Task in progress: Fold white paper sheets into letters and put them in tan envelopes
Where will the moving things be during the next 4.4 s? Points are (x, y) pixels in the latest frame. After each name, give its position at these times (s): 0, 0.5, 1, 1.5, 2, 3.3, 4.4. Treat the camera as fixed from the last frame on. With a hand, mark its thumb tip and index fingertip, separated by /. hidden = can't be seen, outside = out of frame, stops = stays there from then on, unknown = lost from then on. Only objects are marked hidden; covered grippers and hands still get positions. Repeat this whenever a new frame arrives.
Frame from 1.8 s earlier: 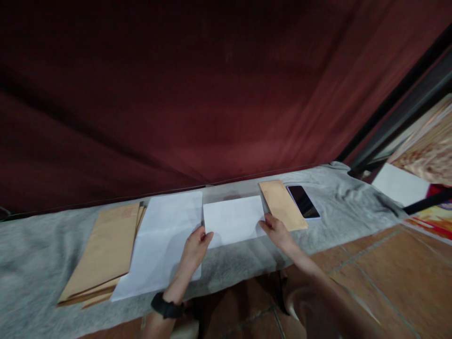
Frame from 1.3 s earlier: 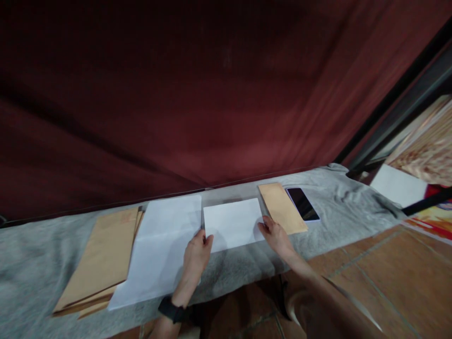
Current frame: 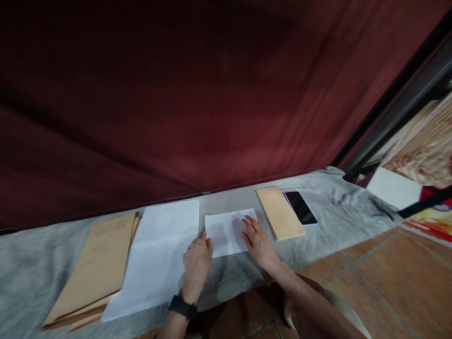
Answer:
left hand: (206, 241)/(203, 240) (206, 239)/(201, 233) (238, 231)/(233, 218) (231, 231)/(219, 220) (227, 229)/(221, 216) (221, 232)/(210, 221) (220, 234)/(211, 221)
right hand: (245, 234)/(242, 220) (231, 240)/(232, 223) (240, 239)/(233, 222) (245, 230)/(246, 216) (241, 225)/(241, 212) (246, 228)/(251, 213) (244, 233)/(250, 216)

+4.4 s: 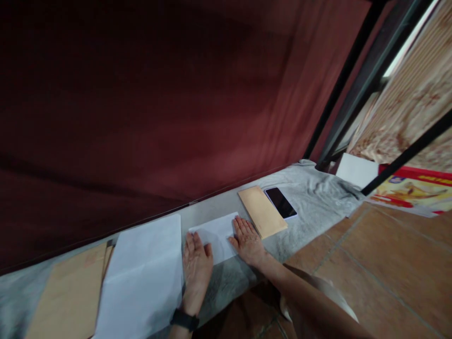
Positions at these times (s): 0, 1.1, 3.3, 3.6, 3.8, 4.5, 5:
folded white paper sheet: (215, 240) (215, 240) (221, 247) (221, 246) stops
left hand: (206, 245)/(195, 234) (199, 243)/(186, 234) (214, 257)/(209, 249) (209, 255)/(202, 249) (211, 248)/(205, 243) (236, 232)/(238, 222) (234, 220)/(233, 211)
right hand: (230, 239)/(234, 221) (223, 243)/(223, 227) (225, 245)/(218, 236) (222, 252)/(218, 236) (222, 252)/(217, 236) (221, 261)/(225, 241) (219, 279)/(219, 254)

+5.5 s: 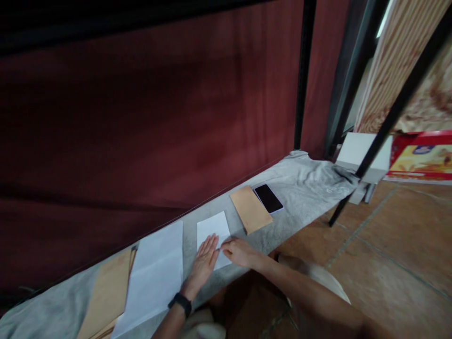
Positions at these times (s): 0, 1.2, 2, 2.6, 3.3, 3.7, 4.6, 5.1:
left hand: (218, 253)/(219, 240) (236, 277)/(240, 265) (235, 282)/(240, 275) (209, 244)/(208, 234) (218, 243)/(211, 230) (216, 246)/(215, 232) (214, 247)/(215, 233) (214, 243)/(208, 232)
right hand: (223, 253)/(220, 256) (223, 236)/(218, 231) (223, 238)/(220, 229) (212, 271)/(205, 272) (223, 236)/(222, 223) (218, 238)/(216, 227) (213, 236)/(213, 226) (223, 230)/(225, 218)

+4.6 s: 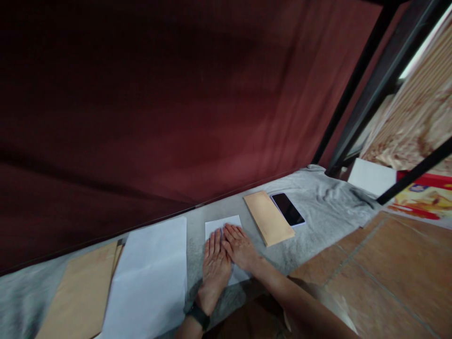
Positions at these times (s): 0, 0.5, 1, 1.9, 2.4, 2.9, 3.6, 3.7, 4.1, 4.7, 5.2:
left hand: (224, 253)/(226, 237) (225, 249)/(218, 235) (237, 260)/(236, 242) (212, 243)/(209, 232) (209, 243)/(201, 230) (208, 244)/(202, 226) (232, 245)/(225, 230) (232, 246)/(224, 232) (224, 249)/(217, 234) (215, 248)/(208, 233) (247, 264)/(246, 247)
right hand: (226, 241)/(224, 229) (236, 235)/(238, 221) (231, 236)/(229, 226) (242, 229)/(239, 218) (245, 228)/(240, 219) (224, 248)/(222, 233) (229, 251)/(224, 233) (230, 249)/(226, 232) (234, 242)/(235, 227) (239, 240)/(239, 225) (241, 233)/(235, 222)

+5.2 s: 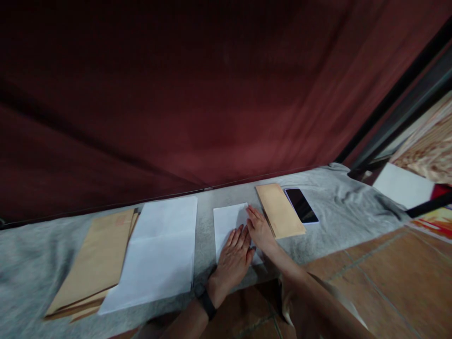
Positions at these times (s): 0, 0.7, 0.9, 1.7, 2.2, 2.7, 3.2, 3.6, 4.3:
folded white paper sheet: (235, 235) (235, 237) (234, 235) (236, 237) (236, 237) (234, 236) (233, 199) (230, 220) (233, 235)
left hand: (253, 250)/(253, 234) (263, 281)/(266, 258) (260, 273)/(267, 260) (228, 223)/(223, 211) (232, 224)/(225, 211) (218, 213)/(213, 208) (215, 203)/(213, 201) (222, 242)/(224, 238) (229, 228)/(231, 217)
right hand: (249, 221)/(245, 209) (243, 225)/(238, 214) (243, 224)/(238, 214) (246, 217)/(244, 207) (249, 213)/(245, 211) (247, 211)/(246, 211) (251, 200)/(249, 200) (253, 234)/(241, 230) (262, 246)/(243, 238)

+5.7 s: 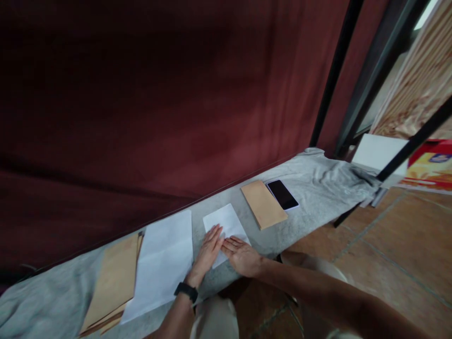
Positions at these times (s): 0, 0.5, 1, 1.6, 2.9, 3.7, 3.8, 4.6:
left hand: (222, 240)/(225, 229) (223, 262)/(227, 247) (221, 264)/(227, 247) (221, 265)/(227, 248) (226, 224)/(228, 215) (218, 263)/(226, 249) (218, 263)/(226, 249) (217, 269)/(222, 262)
right hand: (227, 260)/(219, 248) (244, 252)/(233, 244) (250, 251)/(239, 243) (250, 250)/(239, 240) (237, 258)/(228, 248) (246, 252)/(235, 245) (246, 251)/(237, 246) (248, 253)/(241, 250)

